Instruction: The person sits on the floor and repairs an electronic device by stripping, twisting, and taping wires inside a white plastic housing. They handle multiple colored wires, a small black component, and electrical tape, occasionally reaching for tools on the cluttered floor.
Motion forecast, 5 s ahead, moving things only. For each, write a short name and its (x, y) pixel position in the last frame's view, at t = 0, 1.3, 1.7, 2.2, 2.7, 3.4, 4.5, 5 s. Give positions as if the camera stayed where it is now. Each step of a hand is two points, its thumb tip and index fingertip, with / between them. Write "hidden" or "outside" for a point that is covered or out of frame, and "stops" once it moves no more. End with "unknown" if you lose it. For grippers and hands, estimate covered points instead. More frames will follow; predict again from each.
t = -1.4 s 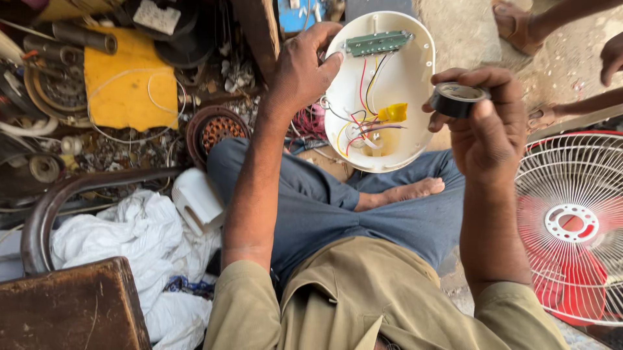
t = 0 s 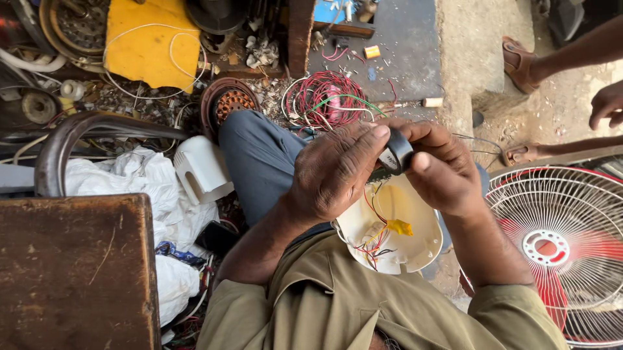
black electrical tape roll: (395, 153) (403, 141) (396, 141) (416, 156) hidden hidden hidden (462, 213)
strip of black electrical tape: hidden hidden hidden (357, 97) (308, 86) hidden (260, 132) hidden
left hand: (377, 145)/(380, 131) (385, 138)/(380, 103) (382, 115)/(377, 109) (327, 59)/(330, 62) (266, 90)/(308, 102) (259, 75)/(265, 69) (274, 148)/(256, 116) (350, 187)/(386, 135)
right hand: (420, 158)/(401, 139) (406, 163)/(403, 152) (399, 161)/(399, 151) (395, 178)/(412, 165) (317, 73)/(312, 87) (275, 97)/(290, 82) (410, 187)/(418, 183) (431, 214)/(438, 184)

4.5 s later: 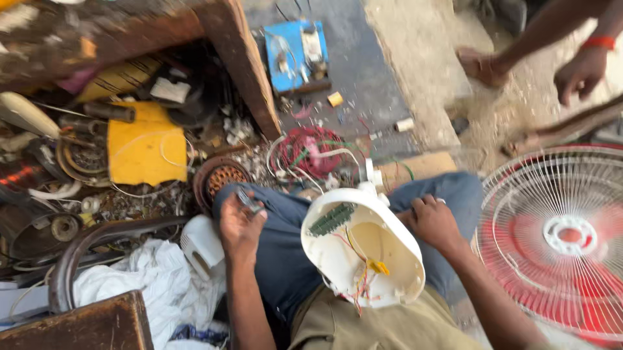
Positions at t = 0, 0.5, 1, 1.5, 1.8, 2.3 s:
white plastic housing with wires and circuit board: (362, 249) (362, 249) (374, 239) (360, 237) (376, 192) (374, 180)
strip of black electrical tape: (248, 202) hidden hidden hidden (404, 189) (394, 176)
left hand: (264, 212)/(242, 189) (328, 237)/(333, 187) (348, 250)/(385, 202) (314, 209)/(317, 187) (332, 151)/(336, 134) (363, 233)/(344, 198)
right hand: (409, 212)/(417, 206) (415, 242)/(412, 211) (358, 261)/(350, 249) (380, 259)/(377, 249) (406, 196)/(407, 187) (396, 178)/(404, 178)

